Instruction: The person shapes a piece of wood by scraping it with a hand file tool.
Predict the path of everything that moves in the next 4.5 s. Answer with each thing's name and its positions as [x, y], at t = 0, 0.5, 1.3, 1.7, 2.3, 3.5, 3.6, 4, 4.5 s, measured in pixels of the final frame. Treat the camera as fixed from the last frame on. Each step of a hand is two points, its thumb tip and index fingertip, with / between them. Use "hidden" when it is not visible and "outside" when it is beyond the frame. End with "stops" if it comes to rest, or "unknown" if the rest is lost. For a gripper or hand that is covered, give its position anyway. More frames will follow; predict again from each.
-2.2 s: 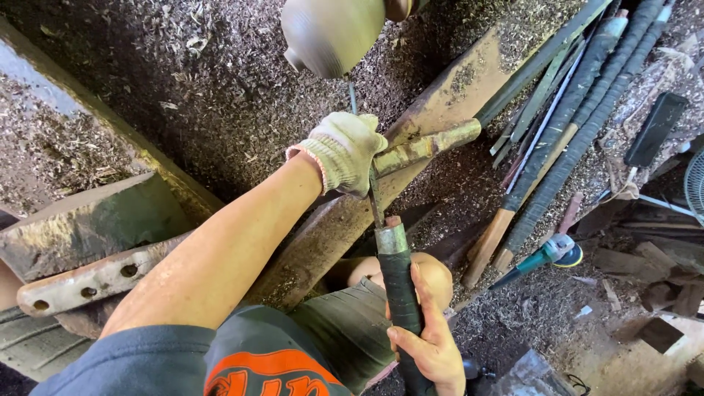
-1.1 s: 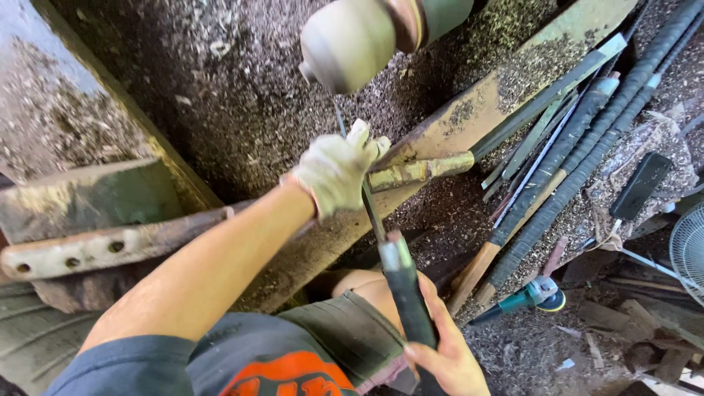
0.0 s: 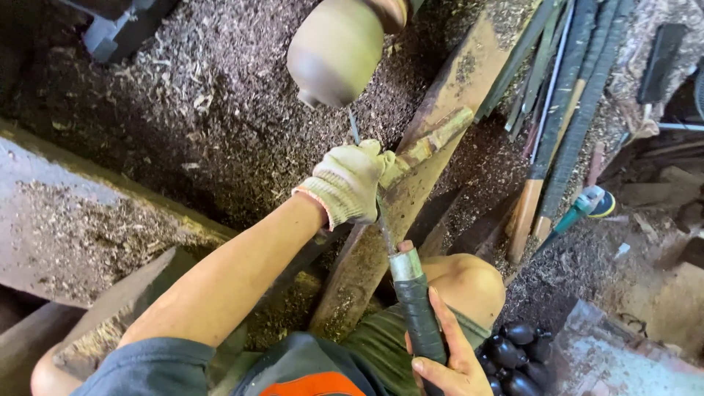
left hand: [362, 195]/[380, 155] [359, 212]/[349, 189] [358, 208]/[348, 185] [356, 201]/[363, 169] [353, 204]/[348, 181] [351, 206]/[348, 184] [351, 207]/[352, 183] [350, 211]/[358, 177] [354, 205]/[367, 164]
right hand: [414, 368]/[430, 293] [434, 357]/[437, 283] [443, 346]/[441, 275] [426, 364]/[436, 290] [430, 363]/[436, 286] [448, 348]/[442, 275] [444, 354]/[441, 280] [425, 373]/[433, 297] [431, 367]/[435, 287]

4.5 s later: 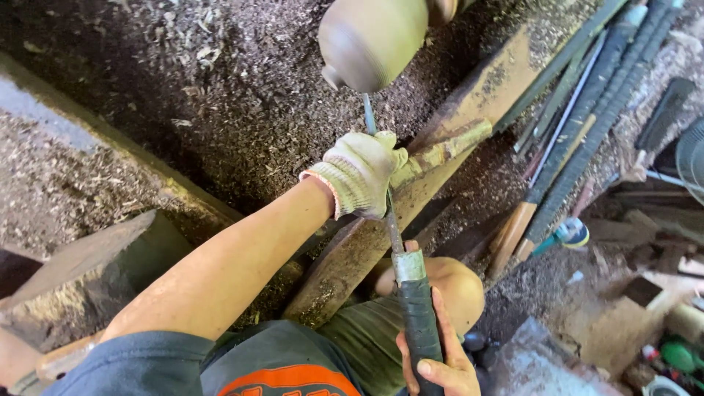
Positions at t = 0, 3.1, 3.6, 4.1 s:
long scraping chisel with black wrapped handle: [406, 259] [422, 239] [422, 237] [416, 250]
left hand: [373, 199]/[393, 160] [389, 177]/[387, 151] [391, 174]/[392, 147] [381, 177]/[388, 148]

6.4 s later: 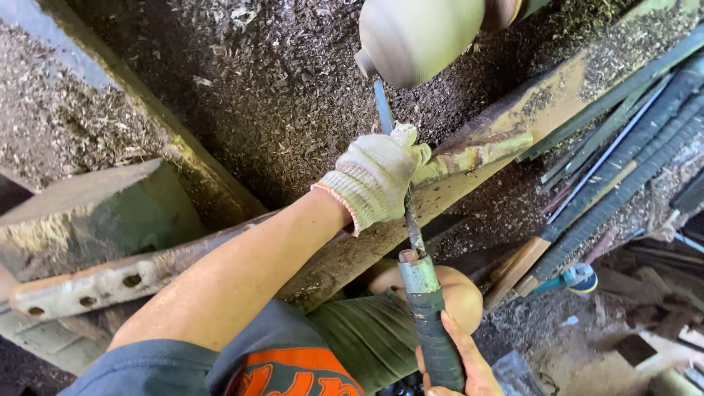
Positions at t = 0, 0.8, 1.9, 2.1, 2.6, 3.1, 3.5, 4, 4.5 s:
long scraping chisel with black wrapped handle: [416, 262] [419, 280] [407, 261] [408, 262] [415, 257] [413, 258] [406, 262] [399, 262] [414, 255]
wooden tool rest bar with holes: [248, 229] [266, 220] [509, 210] stops
left hand: [397, 193]/[410, 162] [433, 168]/[420, 150] [399, 205]/[407, 170] [398, 204]/[408, 168] [399, 199]/[401, 171] [392, 207]/[396, 174] [394, 211]/[401, 174] [390, 203]/[403, 172] [400, 207]/[402, 172]

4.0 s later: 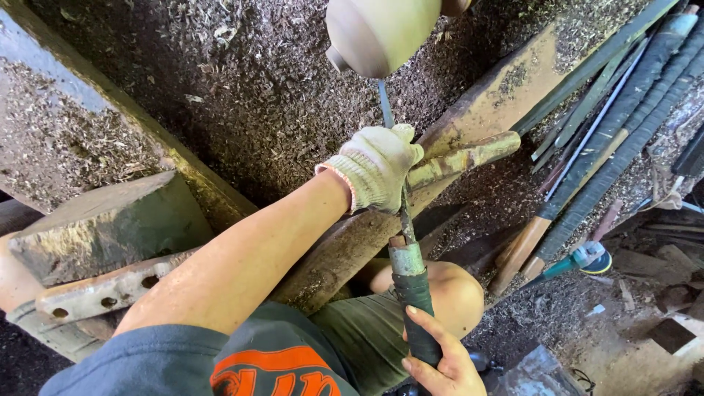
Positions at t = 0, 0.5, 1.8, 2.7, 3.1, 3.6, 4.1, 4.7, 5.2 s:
long scraping chisel with black wrapped handle: [406, 252] [420, 244] [443, 293] [429, 271] [423, 254] [411, 254] [416, 251] stops
left hand: [391, 194]/[400, 165] [401, 198]/[399, 165] [326, 254]/[286, 201] [370, 90]/[336, 40] [411, 177]/[408, 164] [380, 196]/[387, 163] [379, 195]/[381, 167] [377, 192]/[370, 169] [371, 194]/[365, 172]
right hand: [409, 367]/[411, 315] [437, 352]/[435, 302] outside/[475, 317] [453, 354]/[446, 314] [417, 381]/[440, 303] [406, 380]/[433, 305] [428, 378]/[443, 300] [441, 366]/[452, 285] [435, 375]/[446, 292]

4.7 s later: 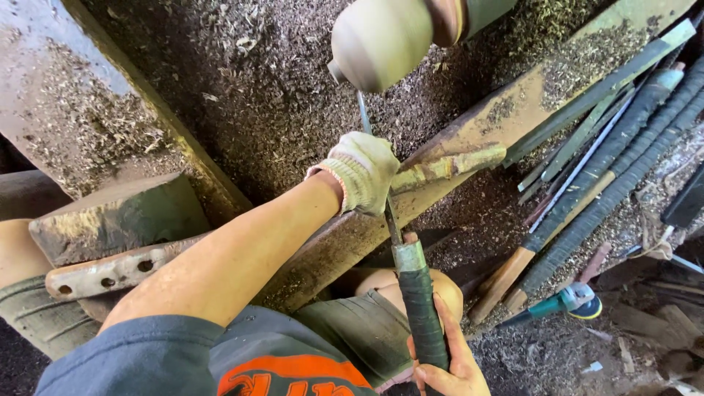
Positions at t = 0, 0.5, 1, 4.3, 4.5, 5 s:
long scraping chisel with black wrapped handle: [407, 254] [404, 256] [398, 268] [394, 267] stops
left hand: [372, 202]/[367, 180] [366, 202]/[363, 183] [371, 205]/[378, 186] [370, 211]/[384, 173] [361, 211]/[372, 176] [364, 210]/[376, 175]
right hand: [420, 373]/[438, 297] [413, 380]/[431, 303] [385, 394]/[416, 323] outside/[420, 336] [388, 384]/[418, 322] [387, 385]/[418, 330]

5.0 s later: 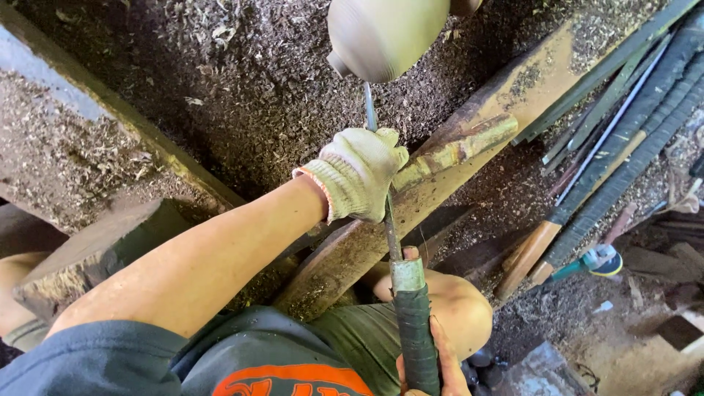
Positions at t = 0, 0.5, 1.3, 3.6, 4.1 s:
long scraping chisel with black wrapped handle: [404, 265] [403, 262] [403, 271] [652, 267] [504, 262]
wooden tool rest bar with holes: [420, 167] [420, 167] [420, 167] [420, 167] [288, 217]
left hand: [370, 208]/[381, 169] [370, 207]/[383, 168] [377, 196]/[398, 162] [395, 143]/[314, 51] [272, 231]/[257, 235]
right hand: [407, 383]/[435, 323] [410, 385]/[432, 311] [390, 394]/[425, 333] [661, 340]/[601, 308] [559, 327]/[540, 264]

